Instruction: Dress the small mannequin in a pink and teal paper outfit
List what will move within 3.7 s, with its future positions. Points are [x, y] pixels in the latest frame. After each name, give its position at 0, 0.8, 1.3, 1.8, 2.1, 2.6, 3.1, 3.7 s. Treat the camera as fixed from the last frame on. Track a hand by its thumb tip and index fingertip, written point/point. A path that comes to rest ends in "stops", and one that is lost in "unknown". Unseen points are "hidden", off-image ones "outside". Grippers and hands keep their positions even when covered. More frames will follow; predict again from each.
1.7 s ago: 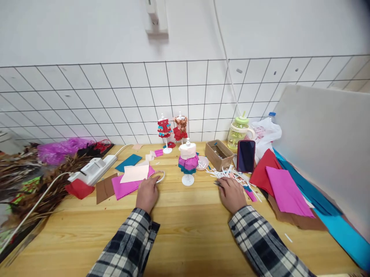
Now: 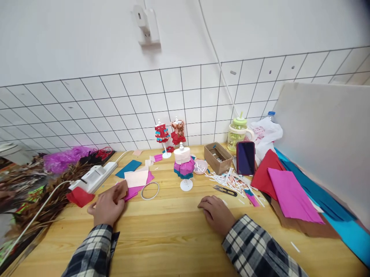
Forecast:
small brown paper sheet: [120, 191] [111, 197] stops
small cream paper piece: [149, 162] [151, 165] [153, 168] [184, 198] [181, 199] [145, 172] hidden hidden
left hand: [119, 197]/[119, 186] [153, 161]/[151, 163] [156, 172]/[153, 170] [188, 202]/[183, 191] [186, 199]/[182, 194] [142, 175]/[146, 171] [160, 161]/[162, 158] [160, 163]/[159, 161]
right hand: [206, 210]/[198, 208] [207, 204]/[201, 205] [208, 203]/[203, 205] [189, 219]/[191, 200] [191, 215]/[192, 203] [190, 227]/[186, 224] [190, 223]/[185, 221] [190, 222]/[186, 219]

